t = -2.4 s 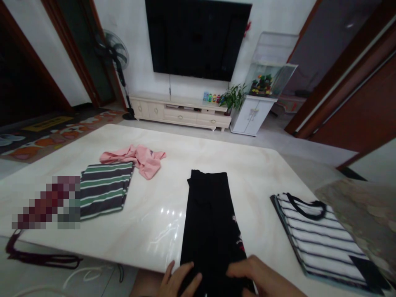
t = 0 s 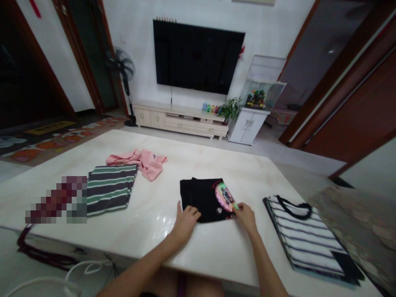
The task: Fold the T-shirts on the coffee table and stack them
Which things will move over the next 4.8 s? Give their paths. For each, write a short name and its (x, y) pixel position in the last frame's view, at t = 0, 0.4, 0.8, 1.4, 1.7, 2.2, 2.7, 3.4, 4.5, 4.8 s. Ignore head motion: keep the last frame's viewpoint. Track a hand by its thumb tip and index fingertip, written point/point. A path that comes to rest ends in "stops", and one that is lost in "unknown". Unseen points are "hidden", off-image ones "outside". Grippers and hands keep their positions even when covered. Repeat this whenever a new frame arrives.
black T-shirt with colorful print: (207, 200) (201, 226) (202, 226) (203, 222) (203, 222) (202, 218) (202, 217) (252, 239) (312, 227) (307, 240)
green and gray striped T-shirt: (110, 189) (110, 189) (110, 189) (110, 189) (110, 189) (110, 189) (110, 189) (110, 189) (105, 187) (146, 206)
left hand: (193, 217)/(204, 215) (185, 195)/(188, 188) (189, 198)/(189, 195) (189, 194)/(189, 193) (188, 193)/(186, 193) (188, 197)/(184, 195) (186, 198)/(184, 196) (224, 224)/(219, 200) (127, 192)/(124, 191) (163, 214)/(165, 212)
right hand: (231, 207)/(233, 209) (218, 228)/(215, 233) (224, 208)/(224, 212) (225, 201)/(226, 201) (224, 201)/(226, 199) (225, 207)/(227, 206) (220, 198)/(222, 197) (274, 226)/(274, 224) (278, 217)/(279, 211) (215, 215)/(213, 209)

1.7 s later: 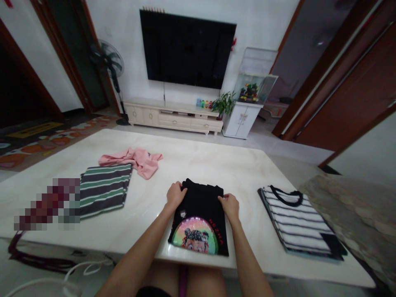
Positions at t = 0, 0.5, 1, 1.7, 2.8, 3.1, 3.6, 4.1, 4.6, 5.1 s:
black T-shirt with colorful print: (200, 215) (199, 212) (200, 211) (246, 227) (302, 211) (296, 224) stops
green and gray striped T-shirt: (104, 190) (104, 190) (104, 190) (104, 190) (99, 188) (142, 205) (183, 236) (196, 245) (232, 141) (206, 222)
left hand: (185, 189)/(183, 189) (185, 193)/(181, 191) (183, 193)/(181, 192) (221, 215)/(215, 193) (122, 191)/(119, 190) (160, 211)/(162, 208) (186, 209)/(192, 197) (179, 270)/(180, 267) (158, 134)/(167, 124) (184, 215)/(187, 213)
right hand: (220, 194)/(222, 192) (221, 199)/(223, 199) (216, 191)/(218, 190) (267, 213)/(268, 212) (272, 205)/(272, 199) (212, 208)/(210, 202) (206, 216)/(203, 217) unknown

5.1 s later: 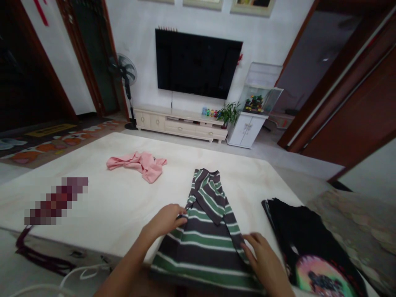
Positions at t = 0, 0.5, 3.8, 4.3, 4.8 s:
green and gray striped T-shirt: (207, 231) (213, 213) (193, 240) stops
phone in maroon case with lanyard: (57, 200) (57, 200) hidden hidden outside
left hand: (185, 222)/(189, 220) (188, 186)/(190, 183) unknown
right hand: (242, 245)/(238, 239) (246, 181)/(244, 179) (172, 269)/(171, 251) unknown

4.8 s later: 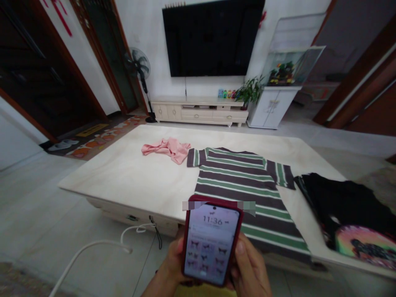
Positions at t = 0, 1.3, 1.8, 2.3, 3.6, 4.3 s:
phone in maroon case with lanyard: (210, 242) (206, 234) stops
left hand: (184, 240)/(211, 231) (184, 223)/(212, 228) (185, 224)/(211, 227) (185, 222)/(217, 229) (184, 222)/(220, 231) (187, 222)/(210, 230)
right hand: (235, 238)/(217, 224) (207, 258)/(230, 220) (209, 265)/(231, 223) (215, 278)/(231, 222) (224, 271)/(232, 224) (221, 268)/(232, 223)

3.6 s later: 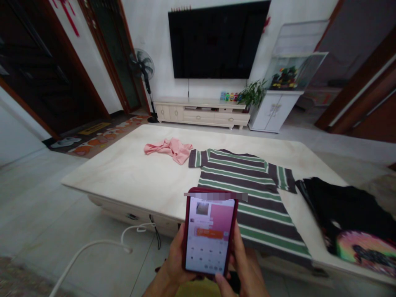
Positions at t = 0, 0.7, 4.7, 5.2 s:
left hand: (187, 221)/(222, 231) (189, 221)/(213, 229) (138, 210)/(137, 206) unknown

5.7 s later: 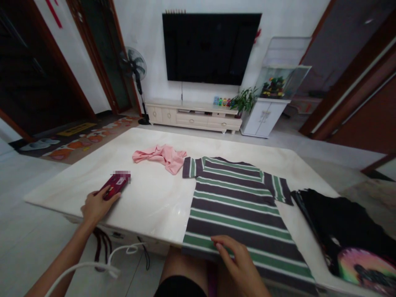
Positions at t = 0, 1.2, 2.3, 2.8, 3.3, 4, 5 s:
green and gray striped T-shirt: (235, 209) (236, 203) (240, 206) (244, 214) (242, 213) (240, 215) (245, 216)
left hand: (118, 191)/(108, 187) (201, 213)/(203, 218) (212, 148)/(210, 152) (235, 159)/(235, 161) (226, 166)/(225, 161) (230, 170)/(224, 161) (234, 173)/(228, 162)
right hand: (218, 245)/(211, 240) (189, 225)/(188, 221) (229, 238)/(222, 230) unknown

